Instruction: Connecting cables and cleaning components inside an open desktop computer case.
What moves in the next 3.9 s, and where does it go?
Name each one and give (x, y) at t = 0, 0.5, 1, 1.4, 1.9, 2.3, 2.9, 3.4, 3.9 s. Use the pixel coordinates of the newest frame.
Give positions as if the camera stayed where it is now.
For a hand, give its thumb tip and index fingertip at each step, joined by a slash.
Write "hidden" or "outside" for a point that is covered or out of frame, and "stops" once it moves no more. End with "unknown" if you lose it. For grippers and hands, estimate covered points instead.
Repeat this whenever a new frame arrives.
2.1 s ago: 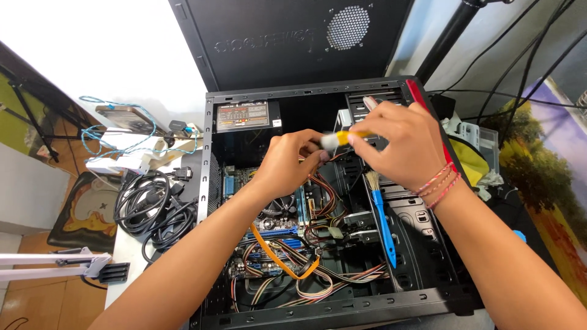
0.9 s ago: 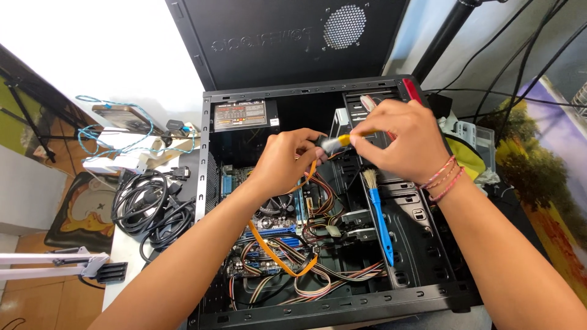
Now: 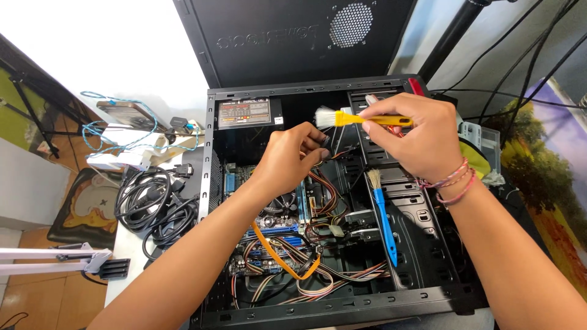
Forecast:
yellow-handled brush: (363, 119) (350, 133) (347, 145) (347, 142) (362, 127) (365, 122) (365, 135) stops
orange SATA data cable: (265, 244) (262, 247) (284, 237) (285, 239) (279, 240) (276, 241) stops
right hand: (366, 125)/(365, 111) (351, 131)/(347, 124) (346, 143)/(343, 138) (347, 139)/(344, 135) (365, 118)/(358, 116) (370, 113)/(361, 111) (366, 125)/(355, 121) (367, 124)/(356, 119) (370, 120)/(358, 117)

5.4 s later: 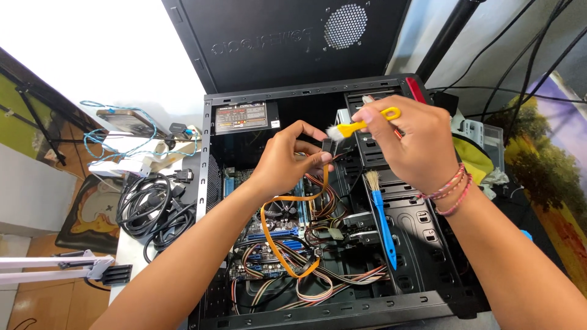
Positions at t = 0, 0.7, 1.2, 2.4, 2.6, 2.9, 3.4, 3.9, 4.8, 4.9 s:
yellow-handled brush: (363, 124) (355, 132) (359, 134) (350, 152) (351, 146) (354, 144) (363, 132) (365, 132) (362, 134) (357, 140)
orange SATA data cable: (265, 227) (265, 235) (263, 234) (271, 219) (274, 216) (276, 217) (281, 217) (283, 219) stops
left hand: (328, 154)/(321, 141) (330, 161)/(318, 145) (322, 150)/(322, 144) (329, 152)/(338, 162) (329, 153)/(328, 155) (332, 162)/(329, 155) (330, 164)/(326, 160) stops
right hand: (366, 111)/(361, 114) (355, 125)/(349, 124) (364, 120)/(354, 125) (338, 165)/(338, 155) (341, 158)/(345, 150) (342, 156)/(348, 148) (365, 115)/(354, 131) (365, 119)/(359, 135) (361, 125)/(356, 133) (355, 135)/(354, 136)

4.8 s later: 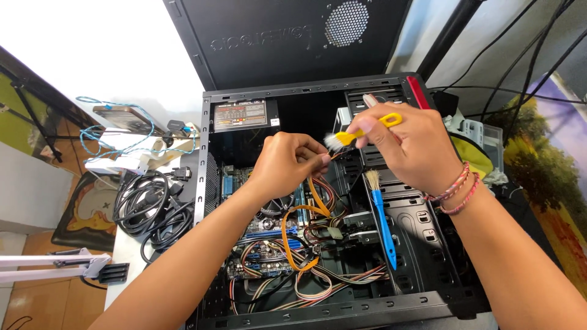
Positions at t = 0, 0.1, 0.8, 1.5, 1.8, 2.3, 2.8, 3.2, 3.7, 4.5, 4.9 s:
orange SATA data cable: (283, 219) (284, 219) (284, 218) (268, 235) (268, 235) (268, 233) (267, 234) (271, 228) (278, 216) (290, 218) (292, 218)
left hand: (326, 157)/(324, 157) (327, 156)/(323, 155) (326, 158)/(323, 155) (332, 182)/(321, 164) (333, 174)/(318, 161) (330, 177)/(320, 167) (326, 171)/(317, 164) (326, 167)/(318, 163) (322, 162)/(320, 159) (320, 153)/(320, 158) (321, 152)/(322, 156)
right hand: (362, 122)/(357, 131) (356, 132)/(354, 133) (365, 120)/(359, 128) (365, 115)/(360, 130) (363, 120)/(357, 127) (362, 118)/(356, 124) (359, 122)/(353, 130) (357, 128)/(356, 130) (358, 126)/(356, 126) (352, 135)/(356, 133) (357, 134)/(359, 134)

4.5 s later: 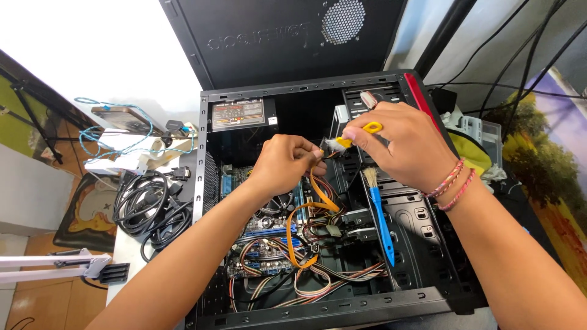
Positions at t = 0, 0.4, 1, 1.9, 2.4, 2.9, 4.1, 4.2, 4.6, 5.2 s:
yellow-handled brush: (354, 137) (358, 137) (367, 115) (374, 112) (366, 119) (369, 121) (361, 135) (361, 136) (356, 135) (347, 141)
orange SATA data cable: (289, 218) (290, 218) (292, 218) (290, 218) (272, 236) (273, 239) (277, 235) (276, 235) (274, 238) (278, 247)
multicolored power cable with black connector: (327, 149) (328, 148) (328, 151) (330, 155) (328, 154) (327, 152) (324, 156) (323, 157) (326, 156) (321, 161)
left hand: (317, 153)/(318, 157) (318, 152)/(320, 156) (320, 155)/(318, 157) (330, 165)/(323, 150) (325, 156)/(321, 149) (323, 154)/(322, 147) (318, 161)/(322, 152) (320, 162)/(323, 153) (322, 164)/(320, 155) (317, 164)/(314, 157)
right hand: (349, 134)/(353, 132) (354, 132)/(356, 133) (368, 98)/(357, 110) (377, 95)/(366, 107) (376, 101)/(356, 117) (373, 103)/(360, 119) (359, 129)/(354, 135) (360, 131)/(353, 139) (356, 134)/(345, 128) (347, 138)/(339, 141)

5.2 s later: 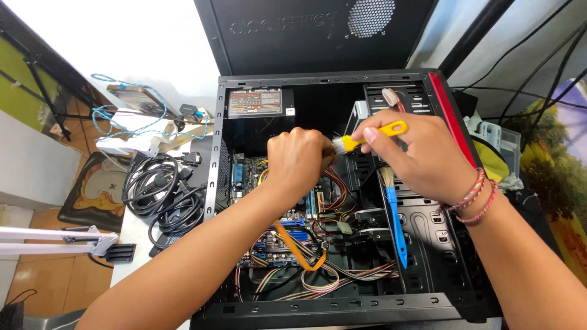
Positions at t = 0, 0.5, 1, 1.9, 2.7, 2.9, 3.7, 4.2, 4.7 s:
yellow-handled brush: (368, 137) (365, 138) (366, 137) (376, 130) (398, 127) (386, 126) (400, 144) stops
orange SATA data cable: (286, 239) (282, 237) (279, 223) (278, 222) (280, 228) (280, 231) (286, 231) stops
multicolored power cable with black connector: (336, 156) (341, 151) (342, 151) (346, 151) (352, 154) (352, 154) (352, 154) (352, 154) hidden
left hand: (331, 159)/(328, 151) (337, 156)/(330, 149) (344, 159)/(331, 160) (341, 153)/(333, 158) (341, 144)/(347, 143) (338, 135)/(342, 121) (353, 143)/(350, 139) (354, 145)/(351, 145) (357, 147)/(355, 145)
right hand: (369, 133)/(360, 136) (364, 140)/(356, 137) (366, 141)/(357, 136) (379, 131)/(369, 129) (378, 131)/(387, 101) (381, 129)/(390, 115) (391, 125)/(394, 113) (395, 139)/(392, 129) (393, 147)/(391, 142)

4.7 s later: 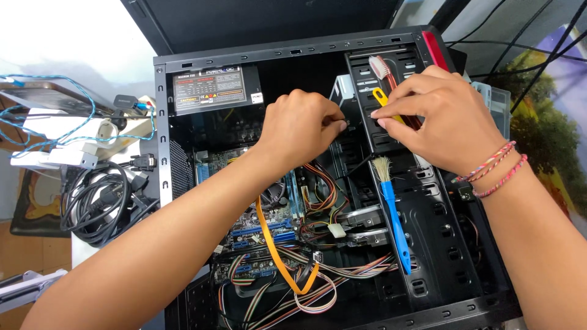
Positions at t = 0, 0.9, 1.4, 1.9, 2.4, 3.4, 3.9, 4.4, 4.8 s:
orange SATA data cable: (268, 237) (266, 247) (265, 249) (264, 248) (265, 249) (262, 248) (278, 240) (277, 246) (281, 244)
left hand: (341, 125)/(338, 122) (344, 131)/(337, 127) (345, 130)/(338, 126) (345, 131)/(340, 124) (344, 130)/(339, 124) (336, 146)/(339, 128) (338, 131)/(338, 121) (336, 108)/(329, 102) (327, 111)/(320, 99)

